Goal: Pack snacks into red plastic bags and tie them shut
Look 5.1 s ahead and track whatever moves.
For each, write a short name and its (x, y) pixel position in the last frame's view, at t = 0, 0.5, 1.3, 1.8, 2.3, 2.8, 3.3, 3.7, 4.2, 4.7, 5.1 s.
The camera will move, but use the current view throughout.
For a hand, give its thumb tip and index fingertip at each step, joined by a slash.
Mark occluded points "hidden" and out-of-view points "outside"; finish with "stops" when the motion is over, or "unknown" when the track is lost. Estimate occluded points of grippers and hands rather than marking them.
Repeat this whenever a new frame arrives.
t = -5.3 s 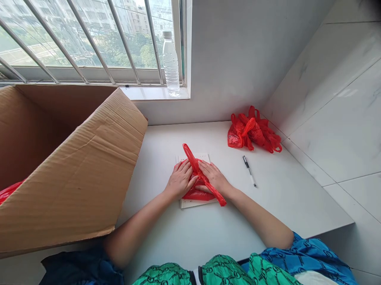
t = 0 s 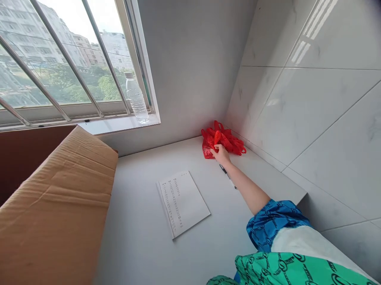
red plastic bag: (211, 146) (203, 151) (182, 199) (179, 193) (180, 193) (182, 189) (184, 198) (192, 196) (194, 201) (191, 193) (191, 190)
dark red snack packet: hidden hidden hidden hidden hidden hidden hidden hidden (198, 206) (193, 194) hidden
red snack packet with white label: hidden hidden hidden hidden hidden hidden hidden hidden (184, 201) (184, 196) (185, 192)
right hand: (212, 150)/(213, 147) (203, 148)/(202, 138) (189, 191)/(187, 187) (193, 187)/(193, 181) (199, 174)/(200, 176) (207, 167)/(209, 167) (190, 191)/(196, 199) (203, 211)/(192, 183) (212, 206)/(210, 193) (202, 191)/(203, 189) (202, 183)/(201, 183)

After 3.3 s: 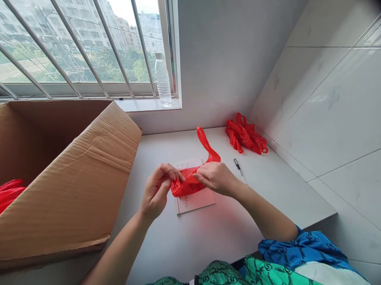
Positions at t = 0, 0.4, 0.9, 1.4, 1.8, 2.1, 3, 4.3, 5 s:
red plastic bag: (192, 179) (199, 180) (201, 186) (199, 178) (199, 175) (198, 173) (197, 176) (198, 176) (198, 179)
dark red snack packet: hidden hidden (203, 191) (200, 180) hidden hidden (211, 164) (204, 174) (204, 174)
red snack packet with white label: hidden hidden (191, 183) (192, 179) (193, 175) (189, 176) (191, 174) (191, 174) (192, 177)
pink snack packet: hidden hidden hidden (199, 167) (200, 168) (200, 168) (197, 165) (207, 166) hidden
left hand: (169, 178)/(172, 183) (194, 184)/(196, 183) (190, 196)/(183, 189) (196, 182)/(194, 181) (190, 182)/(190, 182) (184, 174)/(184, 174) (203, 190)/(201, 195) (203, 194)/(201, 196) (190, 186)/(190, 187)
right hand: (198, 175)/(203, 183) (207, 196)/(201, 169) (217, 194)/(217, 183) (210, 179)/(211, 177) (211, 170)/(210, 171) (212, 168)/(210, 168) (216, 159)/(216, 160) (209, 169)/(209, 166) (201, 179)/(201, 176)

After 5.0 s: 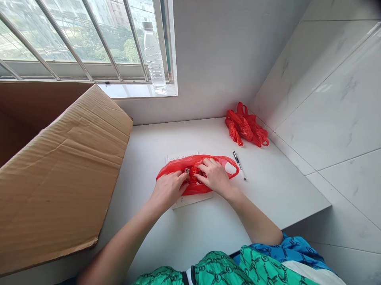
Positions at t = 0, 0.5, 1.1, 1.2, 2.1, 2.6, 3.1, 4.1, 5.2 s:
red plastic bag: (194, 174) (194, 175) (195, 175) (195, 175) (192, 177) (202, 173) (192, 182) (185, 171) (188, 183)
left hand: (186, 182)/(186, 183) (190, 175)/(185, 180) (175, 187)/(171, 180) (175, 193)/(175, 184) (147, 131)/(140, 128) (194, 155)/(191, 134) (181, 145)/(194, 145) (173, 158)/(172, 152) (187, 187)/(188, 173)
right hand: (197, 174)/(198, 171) (197, 170)/(198, 171) (227, 164)/(233, 165) (228, 171)/(236, 174) (207, 135)/(211, 102) (203, 128)/(188, 131) (192, 153)/(190, 151) (205, 172)/(205, 147) (188, 188)/(187, 164)

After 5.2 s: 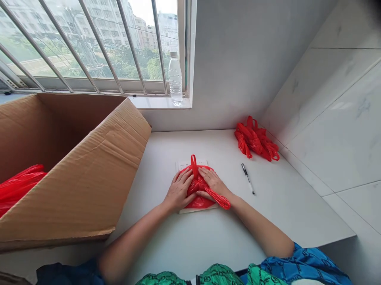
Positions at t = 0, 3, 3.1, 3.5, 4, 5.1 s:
red plastic bag: (197, 188) (70, 142) stops
red plastic bag: hidden (244, 134) (242, 133) (198, 162) (199, 174) (196, 175)
right hand: (197, 193)/(197, 170) (238, 144)/(238, 143) (239, 139)/(239, 140) (219, 155)/(222, 158) (208, 177)/(210, 175) (206, 177)/(203, 176)

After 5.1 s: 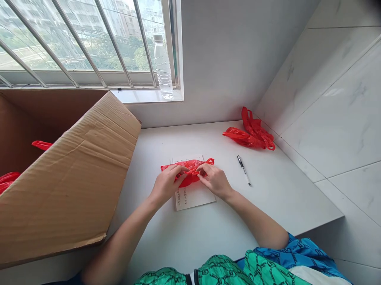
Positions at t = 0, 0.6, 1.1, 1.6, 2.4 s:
red plastic bag: (190, 172) (195, 171) (192, 165) (193, 179) (188, 172)
left hand: (184, 173)/(187, 173) (191, 175)/(192, 171) (161, 160)/(159, 150) (170, 187)/(179, 196) (182, 180)/(175, 174)
right hand: (201, 173)/(198, 172) (202, 173)/(201, 172) (227, 155)/(227, 157) (199, 174)/(204, 174) (202, 176)/(199, 162)

